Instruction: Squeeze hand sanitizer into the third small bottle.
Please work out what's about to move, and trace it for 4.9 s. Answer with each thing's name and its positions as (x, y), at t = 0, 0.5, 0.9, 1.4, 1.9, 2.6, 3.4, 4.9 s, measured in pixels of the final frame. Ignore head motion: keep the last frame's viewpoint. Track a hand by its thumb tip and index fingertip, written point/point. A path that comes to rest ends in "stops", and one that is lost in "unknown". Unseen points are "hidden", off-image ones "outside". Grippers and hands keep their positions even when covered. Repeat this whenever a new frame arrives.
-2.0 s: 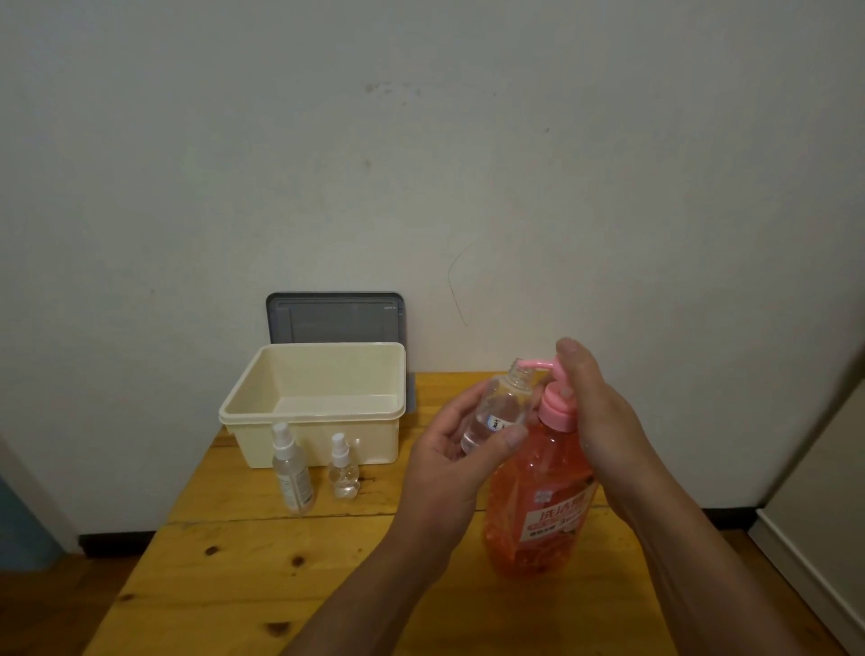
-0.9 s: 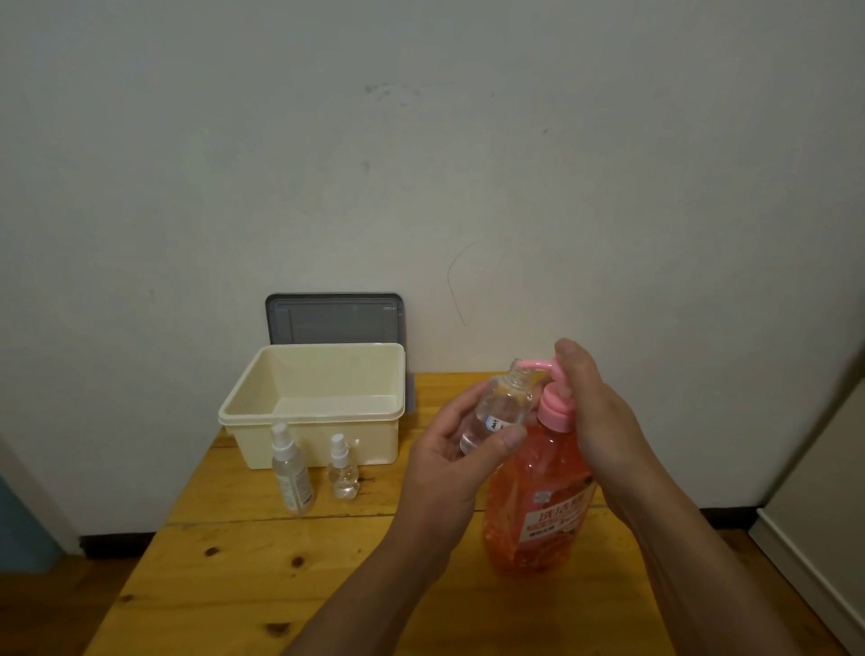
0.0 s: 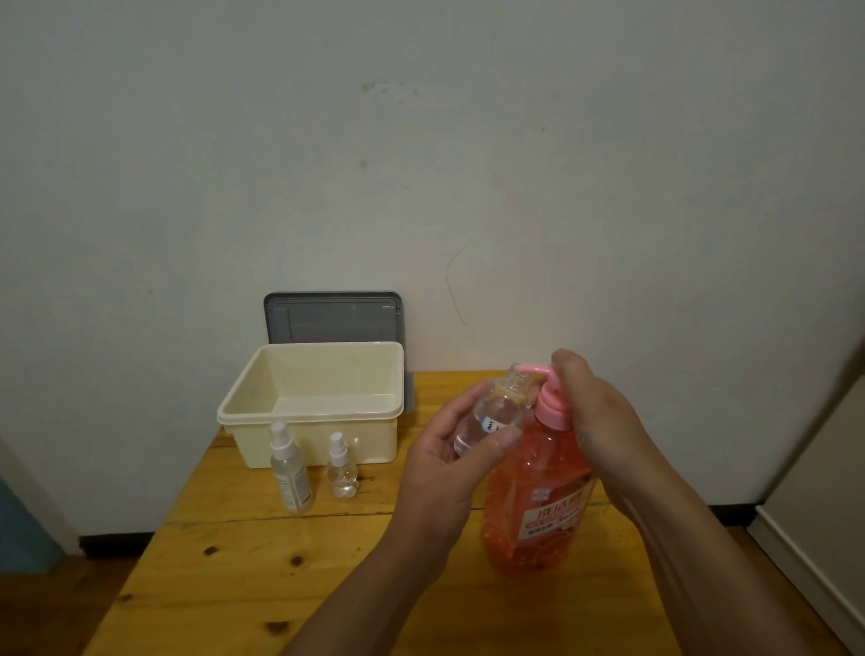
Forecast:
right hand: (556, 349)/(524, 413) (560, 338)/(504, 395) (561, 333)/(500, 374) (560, 340)/(504, 393) (559, 349)/(524, 410) (561, 340)/(507, 399) (563, 330)/(504, 377) (549, 347)/(533, 406)

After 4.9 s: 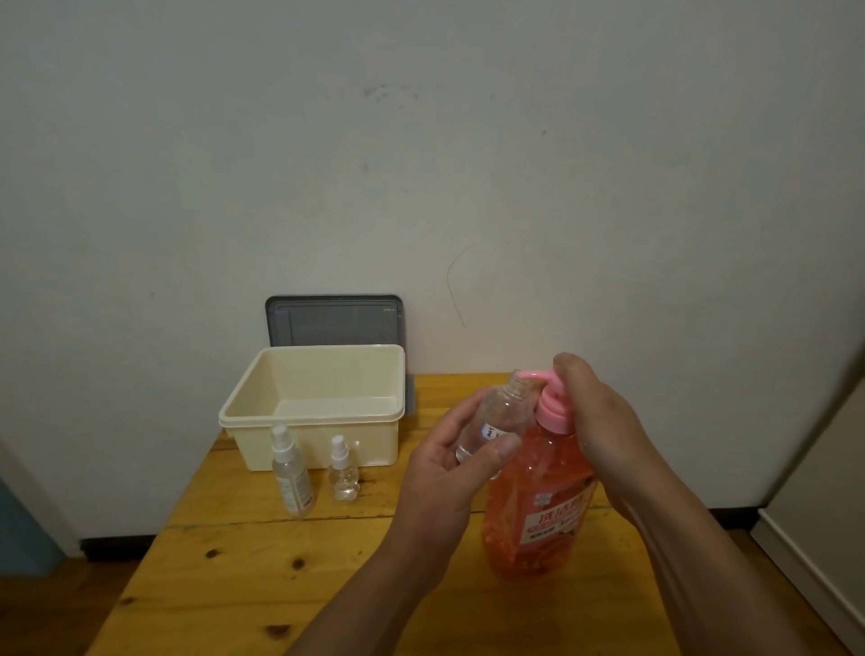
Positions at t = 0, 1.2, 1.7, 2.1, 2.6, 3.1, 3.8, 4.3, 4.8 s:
right hand: (550, 351)/(534, 409) (560, 355)/(540, 418) (556, 355)/(539, 417) (561, 338)/(506, 387) (564, 341)/(512, 390) (560, 346)/(508, 401) (560, 339)/(504, 387) (555, 340)/(501, 396) (570, 336)/(499, 378)

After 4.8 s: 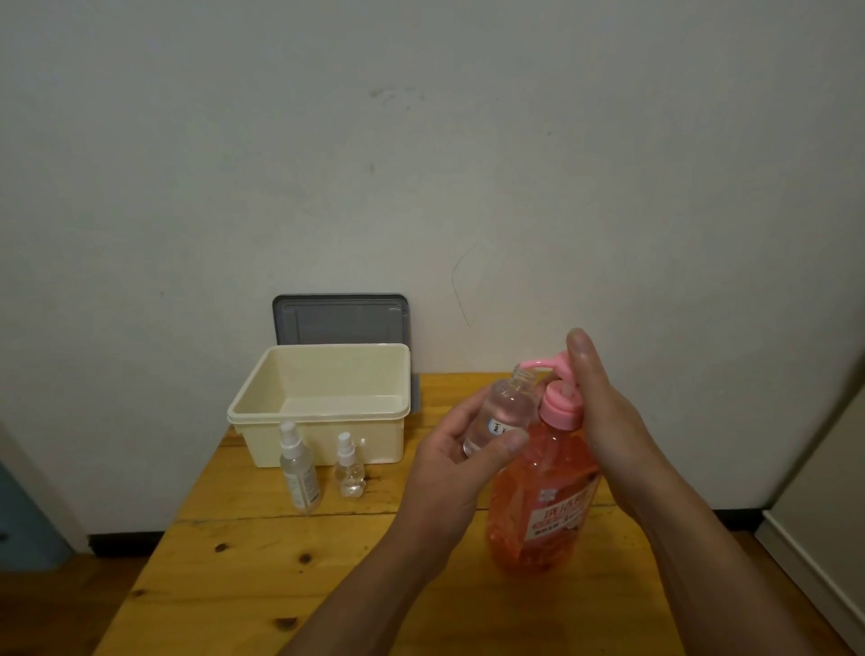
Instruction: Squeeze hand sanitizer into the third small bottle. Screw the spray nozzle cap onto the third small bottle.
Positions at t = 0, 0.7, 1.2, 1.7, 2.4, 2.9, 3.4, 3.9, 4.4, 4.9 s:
small clear plastic bottle: (503, 418) (478, 422) (455, 436) (431, 444) (381, 459) (371, 462) (370, 484) (370, 495) (369, 496) (371, 503)
left hand: (525, 442)/(511, 388) (503, 444)/(487, 393) (477, 453)/(461, 403) (451, 463)/(434, 411) (398, 478)/(379, 427) (390, 481)/(372, 432) (388, 502)/(371, 453) (388, 513)/(370, 463) (386, 514)/(366, 462) (389, 521)/(369, 469)
right hand: (575, 334)/(505, 375) (519, 381)/(517, 376) (534, 373)/(550, 331) (553, 338)/(551, 303) (382, 525)/(363, 518) outside outside outside outside outside

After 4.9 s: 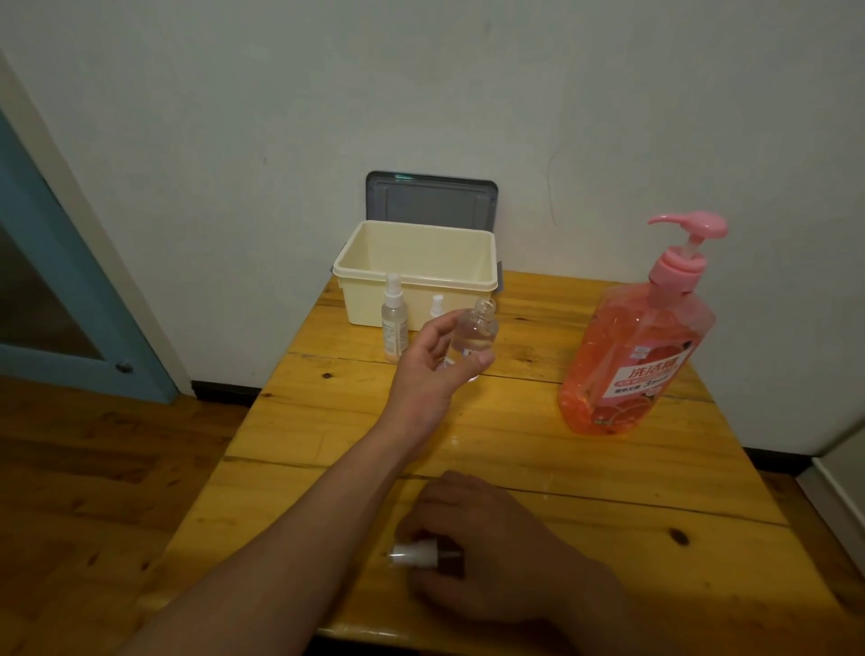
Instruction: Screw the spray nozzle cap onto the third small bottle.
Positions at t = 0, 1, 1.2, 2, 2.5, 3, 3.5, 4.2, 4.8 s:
small clear plastic bottle: (472, 341) (468, 346) (468, 347) (477, 347) (486, 349) (495, 346) stops
white spray nozzle cap with tube: (416, 553) (462, 423) (500, 340) (571, 245) (595, 217) (532, 273) (521, 282) (524, 277) (515, 292)
left hand: (487, 358)/(472, 313) (483, 364)/(470, 321) (483, 364)/(470, 319) (492, 365)/(477, 322) (497, 366)/(486, 324) (509, 362)/(495, 318) (510, 362)/(495, 322) (509, 361)/(496, 319) (508, 359)/(496, 314)
right hand: (409, 569)/(397, 536) (454, 430)/(450, 411) (490, 357)/(492, 331) (570, 246)/(573, 226) (593, 217)/(597, 200) (526, 278)/(532, 260) (518, 286)/(522, 267) (522, 282)/(522, 265) (503, 304)/(514, 287)

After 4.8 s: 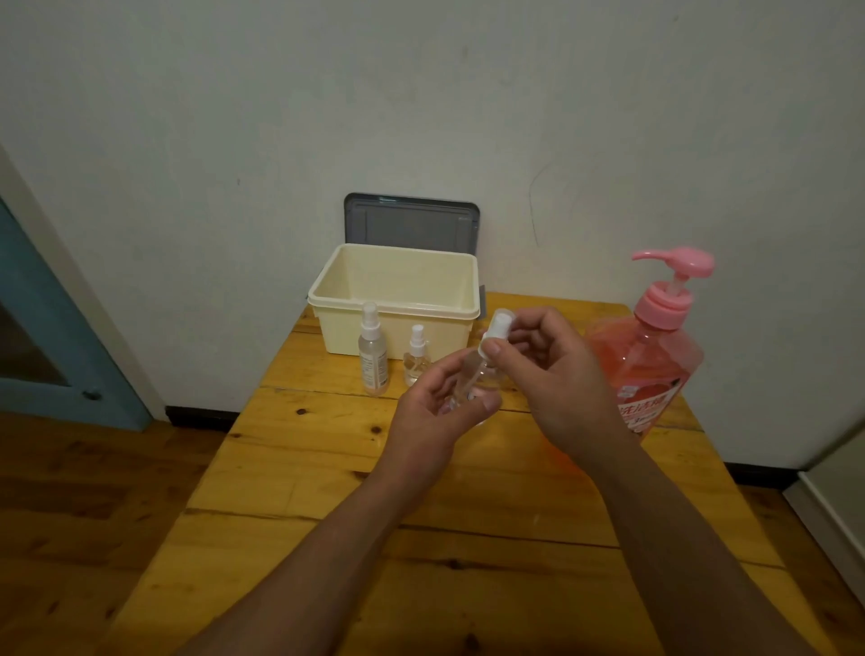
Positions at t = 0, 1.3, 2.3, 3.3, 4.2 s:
right hand: (484, 343)/(495, 326) (473, 344)/(497, 342) (471, 351)/(482, 343) (481, 346)/(476, 315) (477, 350)/(476, 324)

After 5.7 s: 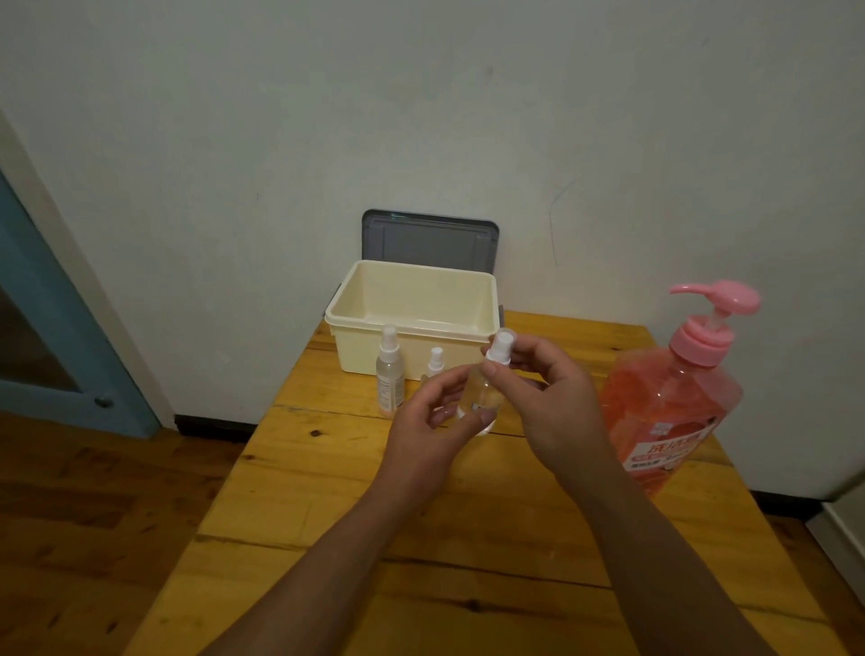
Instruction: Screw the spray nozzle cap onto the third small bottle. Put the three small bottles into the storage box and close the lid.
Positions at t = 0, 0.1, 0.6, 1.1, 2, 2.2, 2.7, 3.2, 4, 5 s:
small clear plastic bottle: (481, 398) (477, 392) (473, 376) (459, 366) (404, 279) (384, 299) (384, 316) (397, 323) hidden hidden
white spray nozzle cap with tube: (501, 348) (497, 341) (483, 326) (471, 316) (418, 237) (392, 263) (376, 290) (374, 309) hidden hidden
left hand: (491, 411)/(477, 362) (487, 403)/(475, 358) (477, 380)/(464, 343) (469, 374)/(449, 334) (440, 395)/(433, 368) (437, 391)/(433, 364) (434, 395)/(434, 367) (434, 391)/(435, 366) (436, 396)/(435, 369) (428, 392)/(427, 367)
right hand: (485, 365)/(490, 340) (485, 360)/(493, 328) (464, 366)/(475, 330) (457, 330)/(459, 315) (404, 245)/(407, 245) (378, 272)/(386, 272) (371, 301)/(380, 307) (368, 310)/(372, 316) (393, 333)/(388, 335) (388, 300)/(389, 304)

